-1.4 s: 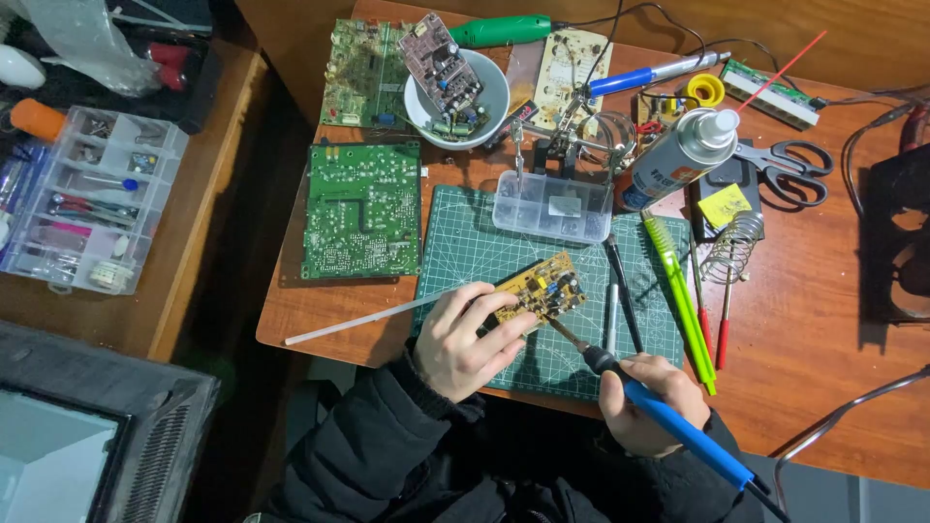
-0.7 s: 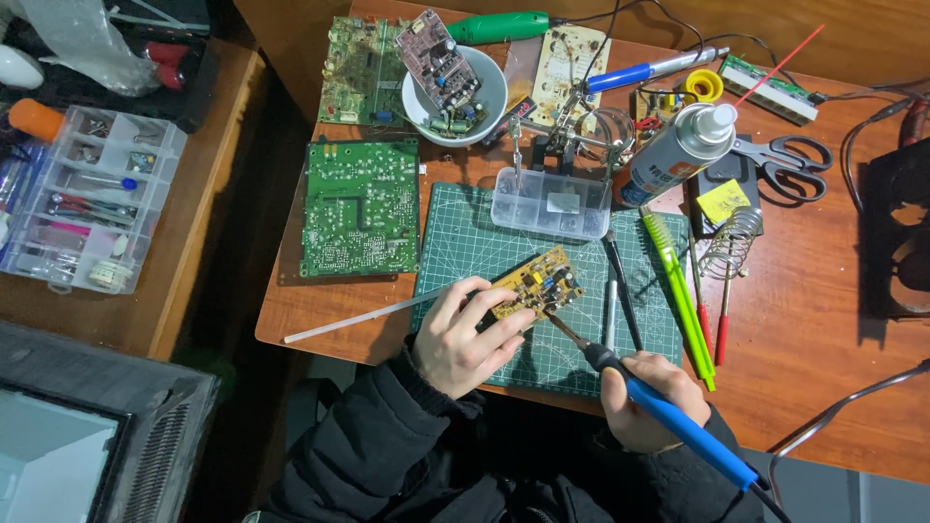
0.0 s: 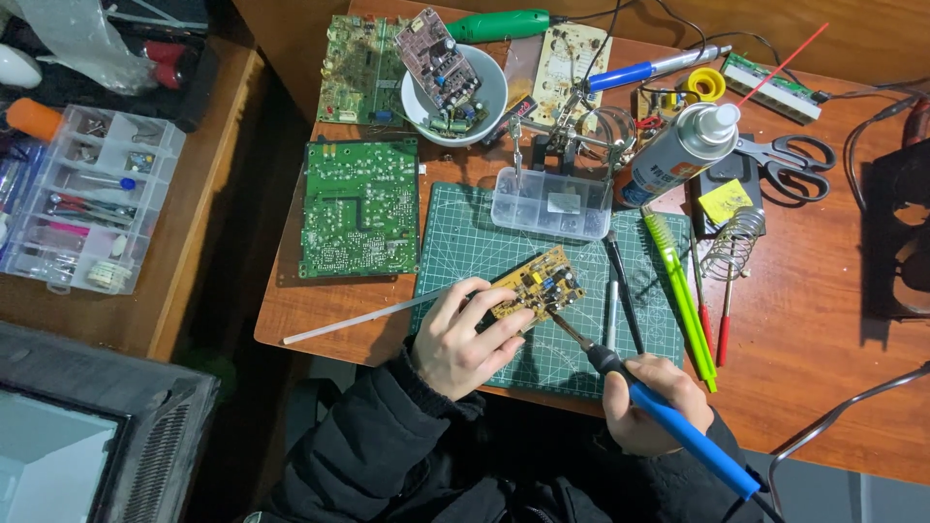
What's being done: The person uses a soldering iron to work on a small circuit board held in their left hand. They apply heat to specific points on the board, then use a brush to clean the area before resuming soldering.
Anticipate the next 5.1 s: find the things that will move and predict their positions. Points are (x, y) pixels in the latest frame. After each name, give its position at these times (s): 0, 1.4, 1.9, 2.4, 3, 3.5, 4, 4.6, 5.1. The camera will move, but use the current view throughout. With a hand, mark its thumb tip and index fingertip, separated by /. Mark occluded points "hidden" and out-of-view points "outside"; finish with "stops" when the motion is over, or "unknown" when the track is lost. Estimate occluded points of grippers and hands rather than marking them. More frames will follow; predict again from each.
blue soldering iron with black collar: (661, 407) (656, 406) (651, 405) (646, 413) stops
right hand: (611, 376)/(634, 365) (606, 378)/(634, 360) (603, 377)/(629, 362) (601, 384)/(622, 370) (594, 379)/(614, 369) (593, 380)/(611, 369) (598, 379)/(616, 372) stops

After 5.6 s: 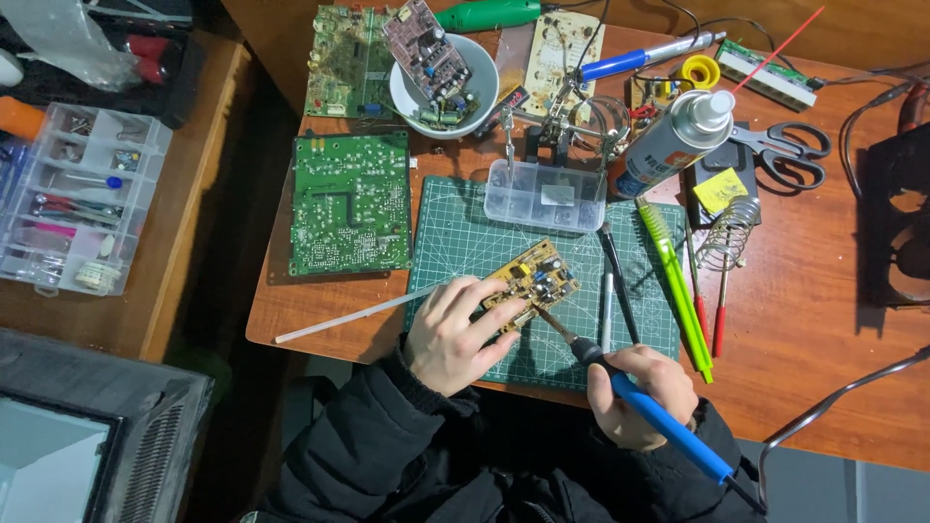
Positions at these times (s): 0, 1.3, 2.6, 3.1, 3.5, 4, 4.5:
blue soldering iron with black collar: (636, 395) (652, 403) (662, 407) (659, 401) (672, 402) stops
left hand: (515, 321)/(519, 303) (514, 321)/(519, 302) (501, 321)/(515, 308) (508, 323)/(519, 307) (510, 334)/(536, 290) (510, 333)/(535, 291) (515, 332)/(526, 289)
right hand: (593, 367)/(613, 360) (612, 374)/(629, 362) (627, 376)/(638, 368) (622, 371)/(633, 361) (645, 374)/(659, 362) (647, 375)/(657, 363) (640, 382)/(650, 367)

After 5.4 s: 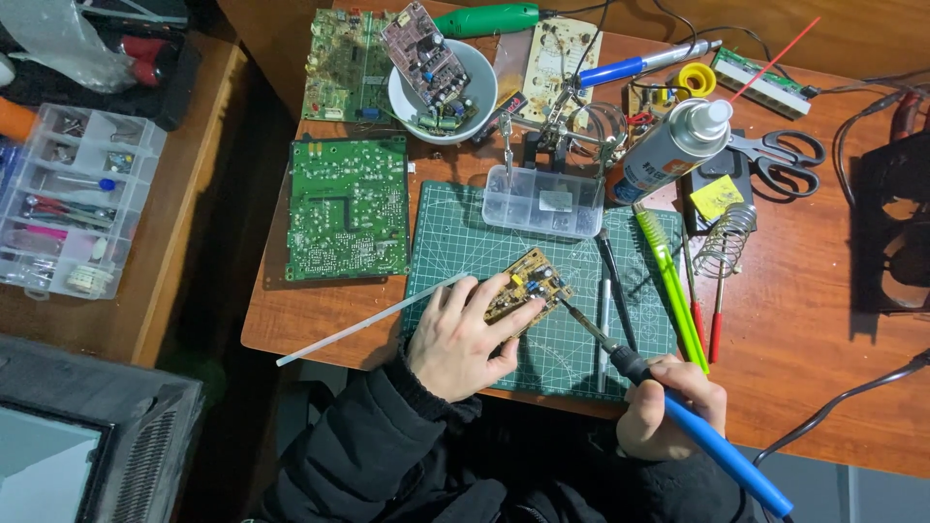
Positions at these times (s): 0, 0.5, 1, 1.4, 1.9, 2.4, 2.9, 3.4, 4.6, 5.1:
blue soldering iron with black collar: (677, 408) (675, 408) (672, 408) (664, 407) (656, 404) (655, 404) (655, 406) (656, 407) (652, 406) (648, 404)
right hand: (654, 383)/(664, 374) (651, 384)/(660, 375) (647, 386)/(659, 372) (637, 384)/(649, 368) (617, 375)/(629, 366) (618, 378)/(630, 366) (617, 379)/(630, 367) (619, 380)/(630, 371) (613, 379)/(625, 371) (609, 376)/(619, 370)

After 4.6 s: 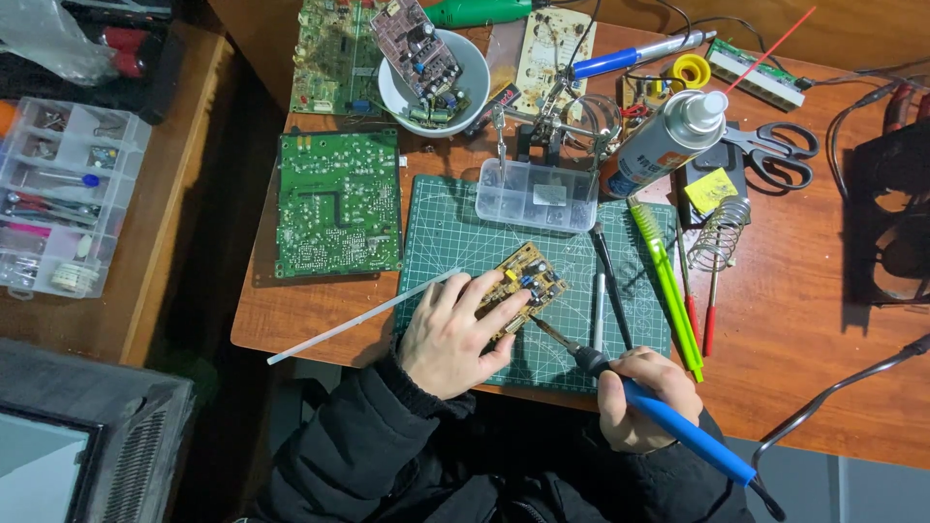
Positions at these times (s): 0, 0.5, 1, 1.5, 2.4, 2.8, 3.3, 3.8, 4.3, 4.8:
blue soldering iron with black collar: (647, 401) (642, 399) (641, 399) (642, 401) (652, 407) (656, 406) (665, 414) (665, 415) (656, 412) (658, 413)
left hand: (506, 332)/(523, 292) (507, 333)/(521, 293) (510, 331)/(522, 291) (511, 330)/(517, 290) (511, 331)/(518, 290) (512, 331)/(509, 274) (506, 330)/(510, 279) (502, 332)/(507, 283) (502, 327)/(517, 292) (505, 324)/(523, 300)
right hand: (607, 374)/(619, 366) (603, 371)/(614, 365) (600, 372)/(612, 364) (603, 373)/(614, 367) (622, 380)/(631, 371) (625, 379)/(635, 370) (639, 390)/(644, 377) (639, 392)/(644, 379) (622, 387)/(630, 373) (625, 387)/(631, 372)

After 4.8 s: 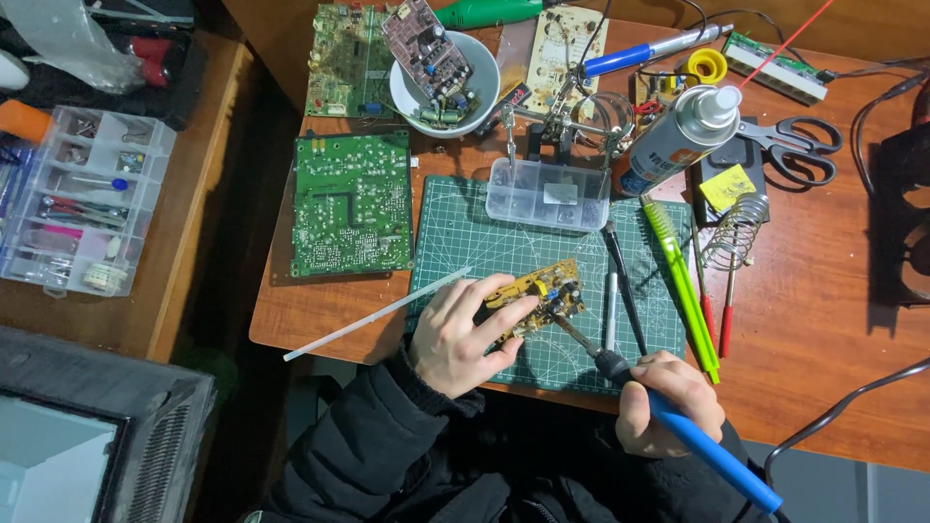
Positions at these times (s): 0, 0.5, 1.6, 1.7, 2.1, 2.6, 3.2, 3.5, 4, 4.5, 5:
blue soldering iron with black collar: (670, 414) (681, 413) (674, 413) (675, 414) (673, 411) (671, 410) (668, 411) (665, 408) (661, 407) (658, 398) (657, 398)
left hand: (515, 323)/(533, 299) (510, 321)/(526, 293) (517, 322)/(526, 282) (518, 322)/(525, 283) (520, 325)/(514, 292) (517, 322)/(511, 320) (515, 321)/(527, 308) (517, 320)/(523, 311) (517, 320)/(518, 316) stops
right hand: (636, 387)/(643, 373) (653, 385)/(657, 369) (644, 386)/(651, 372) (643, 387)/(649, 372) (641, 385)/(650, 369) (642, 384)/(650, 370) (634, 380)/(643, 368) (631, 379)/(640, 367) (625, 375)/(636, 360) (619, 370)/(631, 358) (615, 372)/(627, 358)

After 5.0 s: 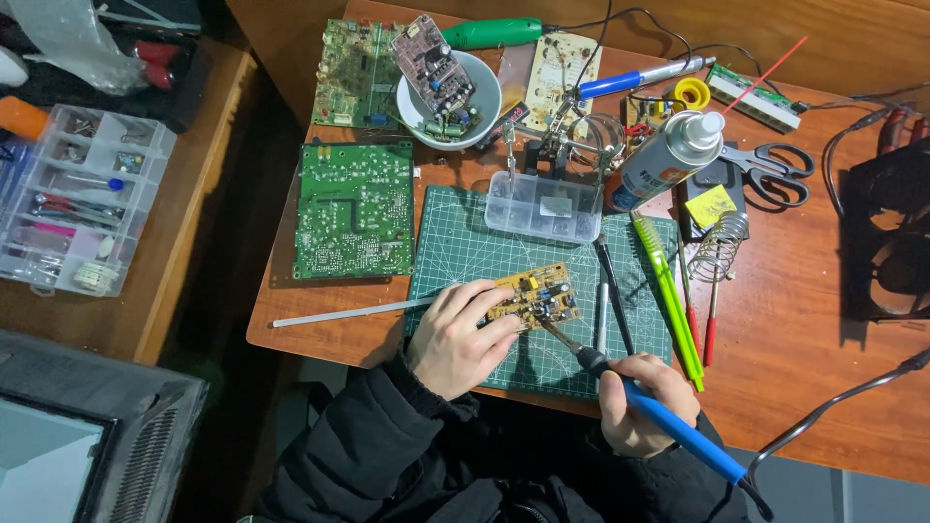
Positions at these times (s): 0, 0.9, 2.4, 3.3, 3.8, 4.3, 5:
left hand: (515, 327)/(513, 322) (516, 326)/(524, 303) stops

